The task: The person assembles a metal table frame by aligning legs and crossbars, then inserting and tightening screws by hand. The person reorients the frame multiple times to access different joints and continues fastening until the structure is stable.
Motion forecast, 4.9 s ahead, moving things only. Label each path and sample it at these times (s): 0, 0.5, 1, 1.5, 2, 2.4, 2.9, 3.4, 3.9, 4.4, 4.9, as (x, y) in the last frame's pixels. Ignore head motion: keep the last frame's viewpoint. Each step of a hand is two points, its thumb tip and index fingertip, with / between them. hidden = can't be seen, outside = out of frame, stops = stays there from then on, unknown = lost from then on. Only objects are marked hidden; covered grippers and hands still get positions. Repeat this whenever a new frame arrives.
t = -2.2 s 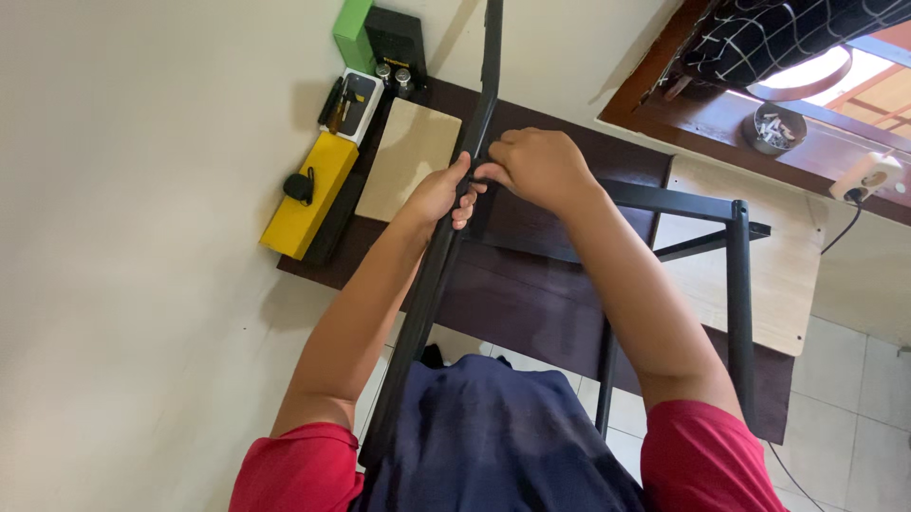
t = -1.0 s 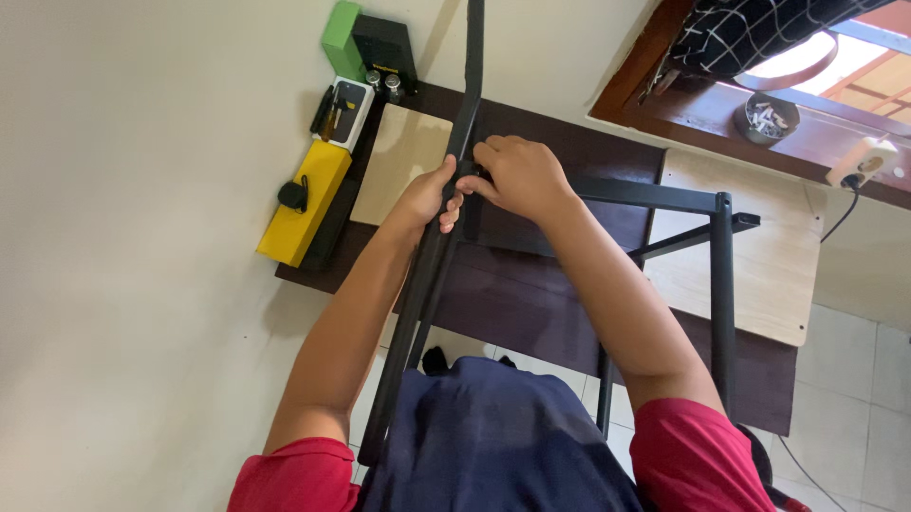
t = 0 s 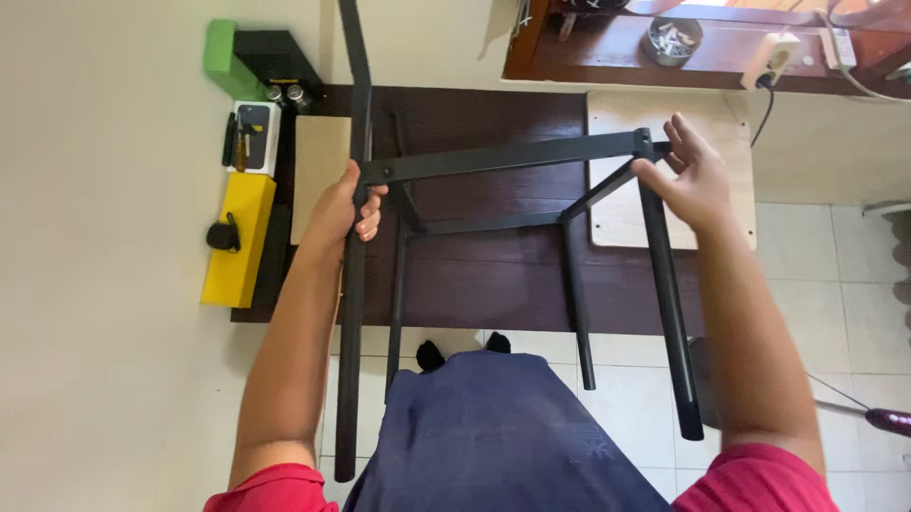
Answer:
black metal frame: (505, 155) (507, 150) (505, 154) (506, 153) (505, 156) (517, 148) (509, 153) (512, 153) (526, 151) (519, 152) (517, 152)
small metal hex key: hidden hidden hidden hidden hidden hidden hidden hidden hidden (395, 141) (390, 159)
left hand: (345, 159)/(380, 192) (350, 156)/(382, 189) (351, 155)/(383, 189) (352, 156)/(382, 190) (355, 158)/(385, 191) (356, 160)/(387, 190) (361, 160)/(390, 191) stops
right hand: (638, 165)/(679, 116) (634, 166)/(650, 116) (638, 170)/(647, 129) (637, 169)/(646, 122) (604, 134)/(613, 124) (408, 189)/(403, 175) (379, 175)/(396, 161) (383, 174)/(382, 165) (411, 142)/(396, 129) (401, 129)/(394, 126) (388, 144)/(386, 143)

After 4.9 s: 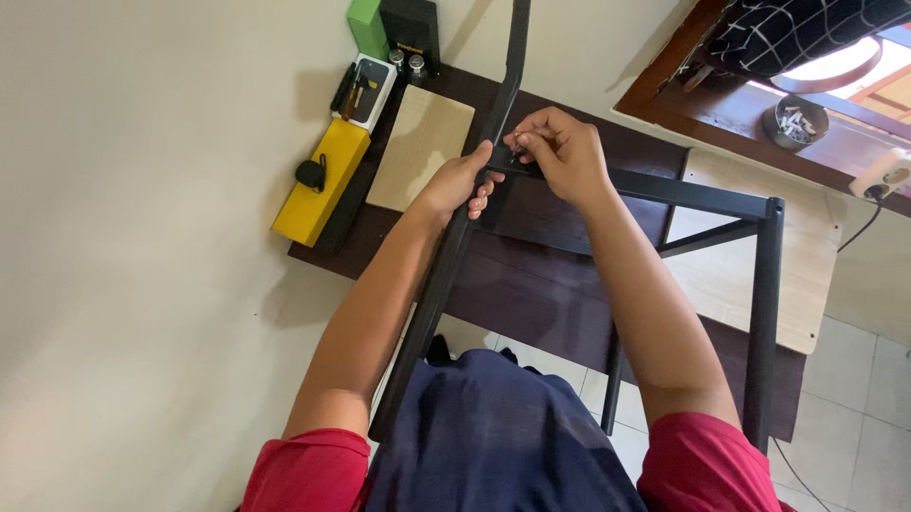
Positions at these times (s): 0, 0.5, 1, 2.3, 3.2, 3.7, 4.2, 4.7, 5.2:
black metal frame: (638, 185) (640, 186) (641, 188) (660, 190) (639, 188) (649, 191) (639, 187) stops
right hand: (522, 134)/(519, 131) (517, 144)/(514, 138) (515, 149)/(502, 129) (516, 157)/(510, 144) (497, 137)/(510, 142) (517, 146)/(545, 154) (503, 141)/(516, 139) (500, 144)/(519, 145) (516, 147)/(524, 141)

